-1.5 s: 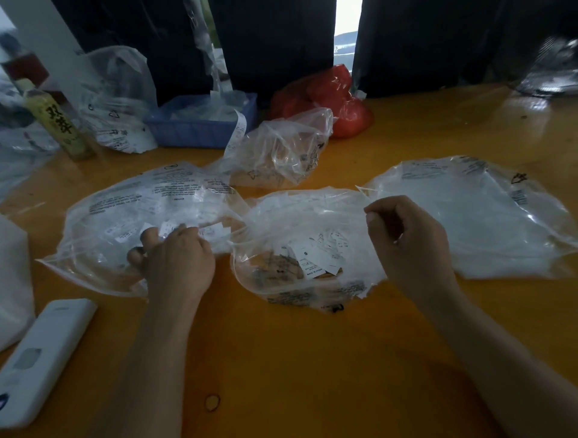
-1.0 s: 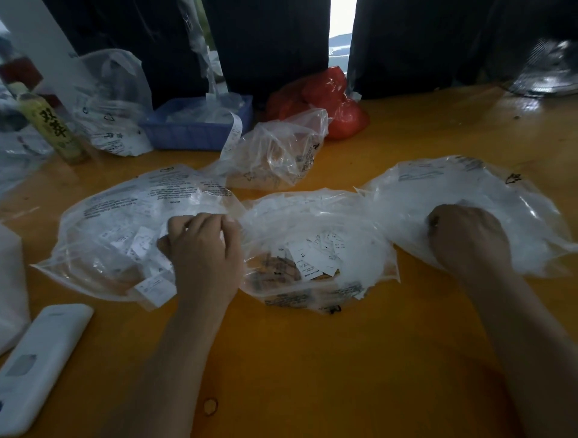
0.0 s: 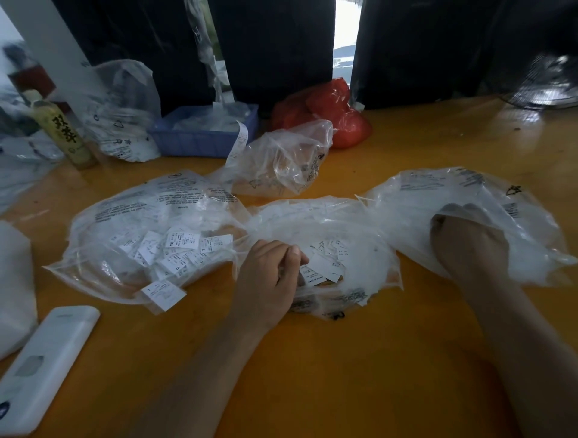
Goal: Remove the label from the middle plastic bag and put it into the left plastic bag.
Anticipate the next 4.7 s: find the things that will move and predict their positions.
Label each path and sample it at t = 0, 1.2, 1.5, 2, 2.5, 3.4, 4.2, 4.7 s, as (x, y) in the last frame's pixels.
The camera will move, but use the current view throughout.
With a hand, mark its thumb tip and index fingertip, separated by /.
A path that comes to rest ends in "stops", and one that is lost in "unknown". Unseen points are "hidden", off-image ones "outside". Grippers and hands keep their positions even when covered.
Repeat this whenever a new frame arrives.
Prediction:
white printed label: hidden hidden hidden hidden (328, 256) (351, 235) (352, 234) (340, 241)
small clear plastic pouch: hidden (314, 260) (316, 260) (320, 257) (298, 253) (302, 256) (311, 259) (315, 261)
left hand: (293, 242)/(306, 259) (313, 247)/(312, 244) (309, 247)/(308, 245) (310, 252)/(312, 246) (291, 244)/(293, 234) (299, 249)/(299, 239) (301, 249)/(309, 241) (307, 253)/(314, 244)
right hand: (448, 220)/(444, 226) (318, 265)/(331, 219) (326, 255)/(323, 256) (337, 246)/(332, 234) (323, 266)/(331, 237) (351, 235)/(350, 236) (346, 236)/(347, 234) (339, 239)/(336, 237)

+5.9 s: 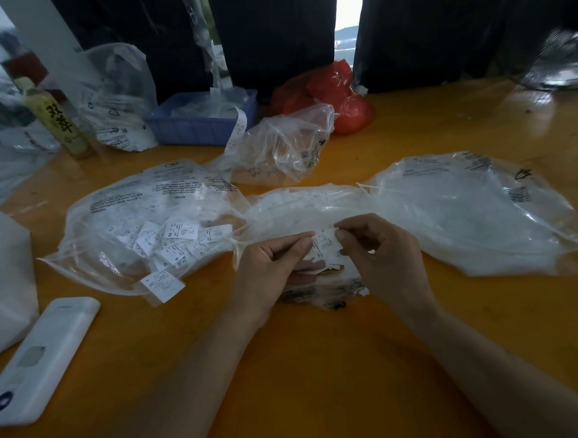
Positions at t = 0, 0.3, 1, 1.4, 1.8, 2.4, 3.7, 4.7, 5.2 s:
white printed label: (325, 245) (319, 252) (318, 240) (313, 243) (313, 236) (172, 230) (170, 235) stops
small clear plastic pouch: (318, 254) (317, 255) (317, 247) (313, 248) (313, 239) hidden hidden hidden hidden
small clear plastic pouch: hidden hidden hidden hidden hidden hidden hidden (326, 244) (313, 252)
left hand: (309, 240)/(314, 230) (309, 241)/(314, 233) (317, 246)/(316, 232) (315, 246)/(316, 234) (303, 237)/(300, 222) (173, 229)/(161, 228) (301, 237)/(310, 253) (327, 245)/(322, 228) (313, 247)/(316, 238)
right hand: (340, 232)/(337, 225) (331, 238)/(328, 234) (334, 234)/(341, 231) (334, 235)/(334, 235) (343, 228)/(347, 217) (443, 200)/(445, 190) (452, 196)/(459, 201) (332, 247)/(334, 247) (424, 202)/(423, 200)

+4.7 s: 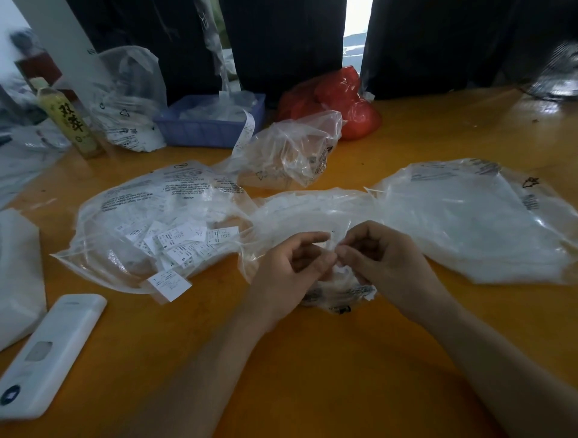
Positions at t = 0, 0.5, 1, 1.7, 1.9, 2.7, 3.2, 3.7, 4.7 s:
white printed label: (319, 260) (319, 260) (319, 260) (319, 260) (324, 255) (345, 231) (343, 227) (353, 225) (338, 240)
small clear plastic pouch: (333, 248) (319, 255) (301, 249) (311, 247) (309, 247) (310, 252) (313, 252) (317, 254) (322, 253)
left hand: (334, 249)/(329, 232) (320, 250)/(323, 241) (297, 236)/(299, 230) (307, 242)/(315, 228) (302, 237)/(305, 229) (308, 242)/(308, 234) (308, 240)/(314, 235) (313, 244)/(316, 236) (316, 241)/(319, 231)
right hand: (339, 251)/(341, 251) (431, 209)/(430, 207) (445, 198)/(446, 195) (318, 271)/(321, 260) (316, 271)/(321, 255) (344, 235)/(355, 222) (349, 231)/(353, 218) (359, 226)/(361, 224) (353, 241)/(349, 237)

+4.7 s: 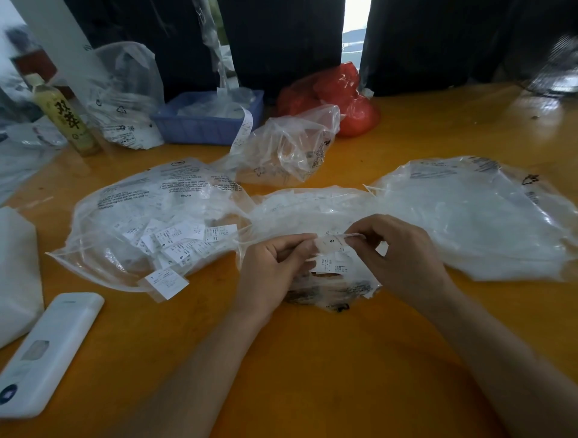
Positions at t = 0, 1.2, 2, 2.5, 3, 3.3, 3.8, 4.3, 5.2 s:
white printed label: (336, 238) (322, 251) hidden hidden (189, 244) stops
small clear plastic pouch: hidden hidden hidden hidden (393, 207) (333, 239) (331, 253) (323, 251) (300, 246)
left hand: (314, 239)/(317, 229) (315, 237)/(319, 227) (188, 221)/(197, 214) (196, 222)/(182, 220) (276, 214)/(276, 206) (337, 247)/(331, 226) (332, 253)/(333, 252) (316, 242)/(312, 238) (297, 232)/(302, 224)
right hand: (352, 239)/(348, 235) (326, 259)/(328, 231) (435, 202)/(430, 202) (469, 201)/(464, 210) (408, 194)/(401, 207) (347, 228)/(345, 257) (334, 240)/(335, 245) (336, 240)/(335, 244) (316, 269)/(318, 259)

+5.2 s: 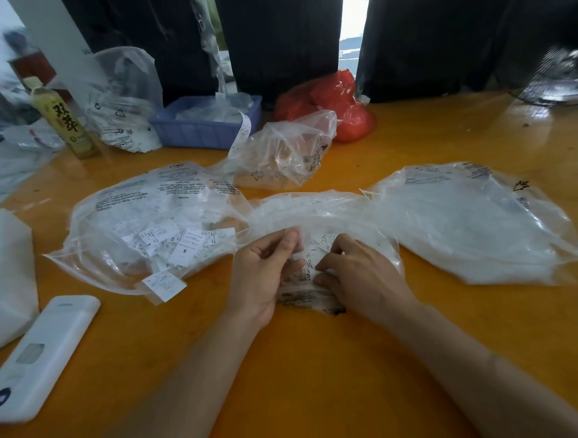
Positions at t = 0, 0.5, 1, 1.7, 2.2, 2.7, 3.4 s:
white printed label: (318, 260) (355, 229) (355, 220) (346, 226) (333, 241) (328, 248) (296, 243)
small clear plastic pouch: (297, 249) (306, 250) (316, 255) (321, 259) (321, 255) (325, 254) (296, 246)
left hand: (294, 235)/(299, 228) (300, 237)/(304, 233) (313, 245)/(316, 236) (321, 250)/(324, 240) (313, 245)/(316, 240) (317, 246)/(319, 238) (291, 248)/(302, 225)
right hand: (313, 273)/(315, 262) (352, 224)/(348, 228) (368, 212)/(359, 209) (353, 226)/(356, 226) (345, 238)/(348, 233) (340, 241)/(340, 228) (335, 243)/(337, 234)

